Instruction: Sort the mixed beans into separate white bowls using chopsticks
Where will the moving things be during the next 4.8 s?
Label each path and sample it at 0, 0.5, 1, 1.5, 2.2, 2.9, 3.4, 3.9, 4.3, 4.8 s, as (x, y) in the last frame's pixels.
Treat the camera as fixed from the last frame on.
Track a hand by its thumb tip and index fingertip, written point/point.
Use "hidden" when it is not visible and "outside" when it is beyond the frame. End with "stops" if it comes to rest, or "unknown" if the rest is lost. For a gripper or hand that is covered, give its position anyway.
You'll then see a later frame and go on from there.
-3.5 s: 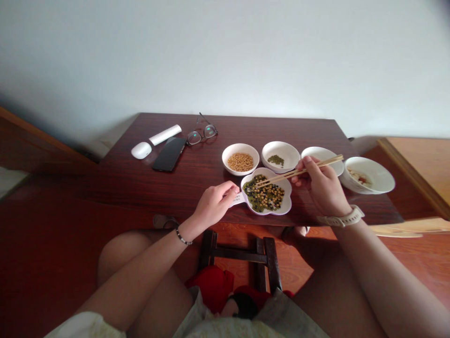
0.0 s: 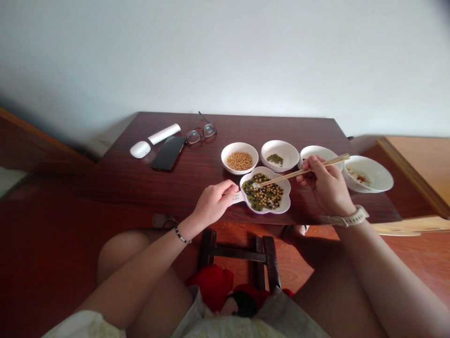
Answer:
pair of wooden chopsticks: (304, 171) (297, 171) (294, 173) (295, 173) (290, 173) stops
right hand: (309, 156)/(305, 169) (301, 156)/(296, 169) (298, 157)/(295, 170) (298, 156)/(295, 169) (295, 158)/(290, 170) (291, 158)/(287, 170) (293, 157)/(290, 169) (297, 156)/(293, 169) (294, 158)/(290, 170) (293, 158)/(289, 170)

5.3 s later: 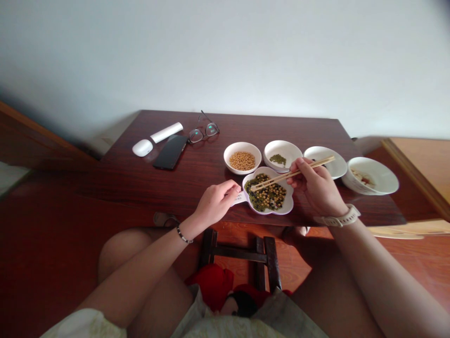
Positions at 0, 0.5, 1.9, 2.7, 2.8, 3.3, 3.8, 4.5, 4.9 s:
right hand: (297, 158)/(293, 171) (295, 159)/(290, 172) (298, 157)/(294, 170) (298, 157)/(294, 170) (297, 158)/(293, 170) (296, 157)/(292, 171) (299, 156)/(295, 169) (300, 156)/(296, 170) (305, 152)/(301, 165)

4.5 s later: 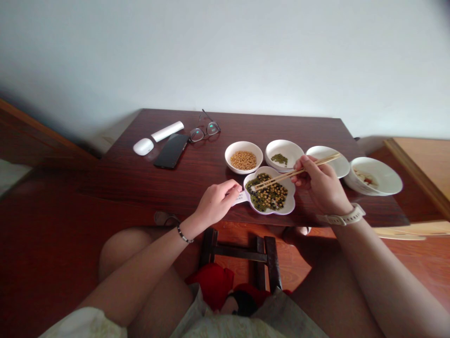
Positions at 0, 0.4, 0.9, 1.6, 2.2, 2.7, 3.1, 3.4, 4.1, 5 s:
pair of wooden chopsticks: (297, 172) (299, 169) (299, 153) (318, 174) (327, 170) (309, 173) (295, 175) (298, 170) (295, 171) (307, 151)
yellow soybean: hidden (255, 183) (253, 152) hidden hidden hidden hidden hidden hidden hidden
yellow soybean: hidden hidden hidden hidden hidden hidden hidden hidden (260, 194) (260, 157)
right hand: (301, 155)/(297, 169) (307, 152)/(303, 165) (317, 137)/(310, 151) (344, 158)/(325, 169) (348, 146)/(318, 169) unknown

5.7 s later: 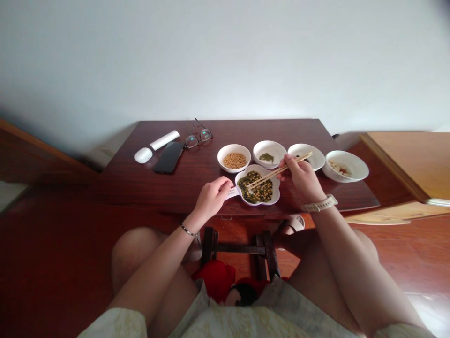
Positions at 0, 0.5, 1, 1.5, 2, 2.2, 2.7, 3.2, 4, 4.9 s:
pair of wooden chopsticks: (280, 170) (278, 172) (281, 171) (284, 169) (286, 161) (288, 155) (286, 148) (283, 156) (276, 172) (276, 172)
yellow soybean: hidden hidden hidden (251, 185) (255, 173) (257, 164) hidden hidden hidden hidden
right hand: (287, 153)/(281, 167) (287, 155)/(281, 169) (289, 154)/(283, 167) (296, 150)/(292, 162) (298, 141)/(297, 154) (302, 136)/(300, 150) (296, 133)/(288, 146) (295, 138)/(289, 152) (281, 155)/(277, 170) (281, 155)/(277, 169)

